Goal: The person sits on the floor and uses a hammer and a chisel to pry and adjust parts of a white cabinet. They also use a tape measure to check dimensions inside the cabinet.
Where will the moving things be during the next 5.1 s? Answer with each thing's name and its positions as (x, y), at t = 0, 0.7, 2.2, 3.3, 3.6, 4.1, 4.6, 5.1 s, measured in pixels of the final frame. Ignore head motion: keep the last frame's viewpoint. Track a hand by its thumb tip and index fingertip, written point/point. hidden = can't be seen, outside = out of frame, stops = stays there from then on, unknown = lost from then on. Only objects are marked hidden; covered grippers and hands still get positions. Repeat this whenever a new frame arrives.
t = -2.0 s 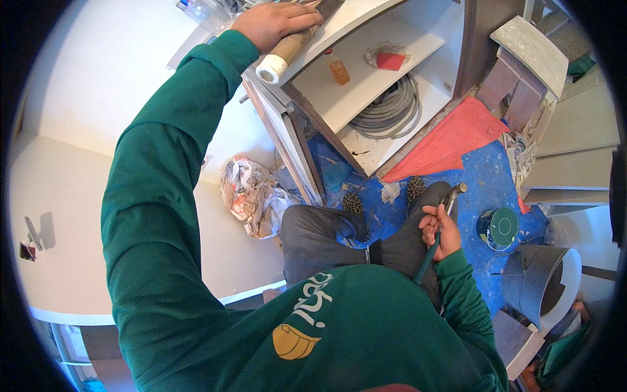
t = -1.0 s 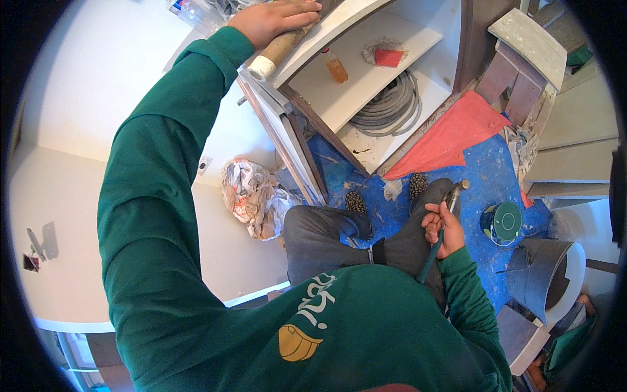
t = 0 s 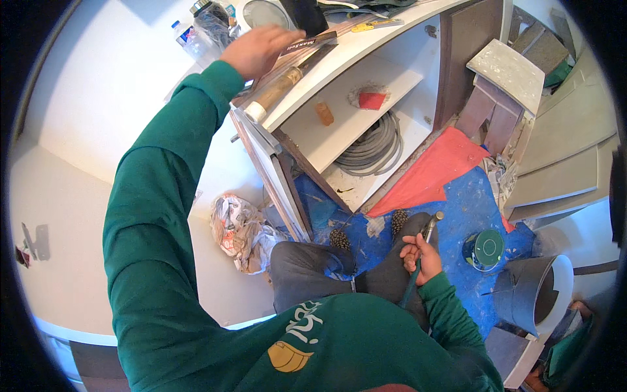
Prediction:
claw hammer with teal grip: (422, 255) (424, 253) (399, 242) (373, 248) (377, 246) (386, 240) (386, 230) (380, 231)
yellow and clear blade case: (376, 24) (384, 20) (351, 230) (340, 242) (345, 239) (348, 238) (351, 234) (345, 239)
left hand: (279, 56)/(301, 41) (367, 25)/(363, 24) (332, 244)/(330, 221) (303, 259)/(309, 266) (305, 266)/(314, 270) (309, 236)/(329, 243) (321, 234)/(340, 244) (316, 234)/(340, 244)
right hand: (424, 234)/(407, 239) (426, 232)/(408, 237) (386, 219)/(379, 210) (366, 231)/(358, 228) (370, 239)/(363, 231) (372, 240)/(367, 229) (368, 225)/(367, 222) (365, 229)/(363, 225)

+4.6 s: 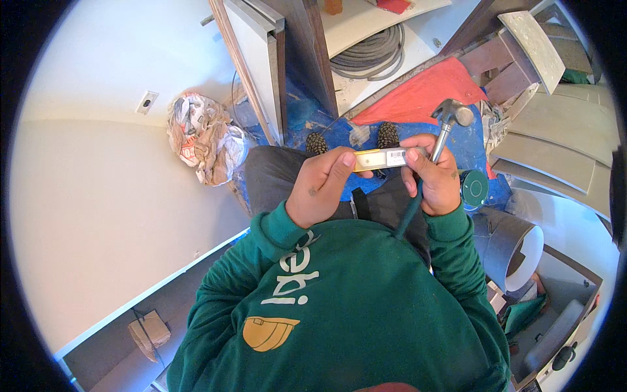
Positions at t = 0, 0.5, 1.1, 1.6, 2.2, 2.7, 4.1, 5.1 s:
claw hammer with teal grip: (431, 163) (432, 165) (419, 167) (420, 176) (412, 181) (414, 184) (425, 186) (439, 190)
yellow and clear blade case: (386, 159) (379, 165) (382, 168) (374, 169) (345, 177) (376, 185) (393, 173) (397, 184)
silver snap-off knife blade: hidden hidden hidden hidden hidden hidden (356, 157) (301, 156)
left hand: (352, 155)/(368, 169) (343, 154)/(369, 170) (365, 160)/(384, 174) (394, 169)/(390, 170) (393, 160)/(395, 135) (387, 166)/(382, 152) (347, 158)/(347, 162) (262, 163)/(269, 164)
right hand: (411, 152)/(404, 145) (414, 157)/(406, 150) (417, 136)/(405, 141) (416, 137)/(405, 140) (402, 149)/(389, 156) (413, 141)/(381, 147) (417, 155)/(411, 169) (436, 157)/(432, 166)

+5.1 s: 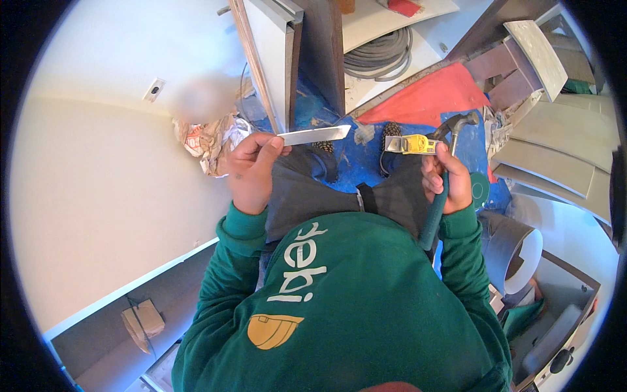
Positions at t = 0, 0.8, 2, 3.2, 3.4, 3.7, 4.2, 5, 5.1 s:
claw hammer with teal grip: (445, 176) (447, 174) outside (429, 134) (410, 119) (411, 109) (418, 101) (407, 99) (406, 108)
yellow and clear blade case: (415, 145) (418, 141) outside outside outside outside outside hidden hidden
silver snap-off knife blade: (313, 135) (330, 134) (324, 147) (344, 42) (368, 46) (381, 68) (392, 67) hidden hidden
left hand: (276, 139)/(282, 142) (290, 138)/(298, 141) (293, 153)/(299, 156) (308, 61)/(317, 66) (327, 71)/(339, 72) (342, 86)/(352, 86) (365, 108)/(356, 103) (342, 80)/(342, 73) (325, 65)/(325, 59)
right hand: (443, 144)/(438, 153) (446, 143)/(441, 151) outside (413, 109)/(404, 115) (399, 79)/(384, 79) (399, 64)/(393, 74) (401, 61)/(406, 79) (388, 52)/(391, 75) (391, 62)/(389, 85)

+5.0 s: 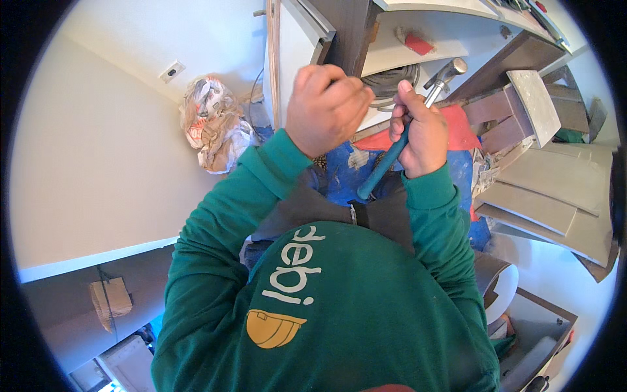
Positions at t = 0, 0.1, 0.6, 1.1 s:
claw hammer with teal grip: (413, 125) (412, 133) (428, 197) (425, 202)
left hand: (364, 100)/(367, 94) (353, 84)/(355, 79) outside outside
right hand: (406, 84)/(404, 104) (406, 93)/(400, 112) (425, 169)/(419, 183) (426, 175)/(417, 189)

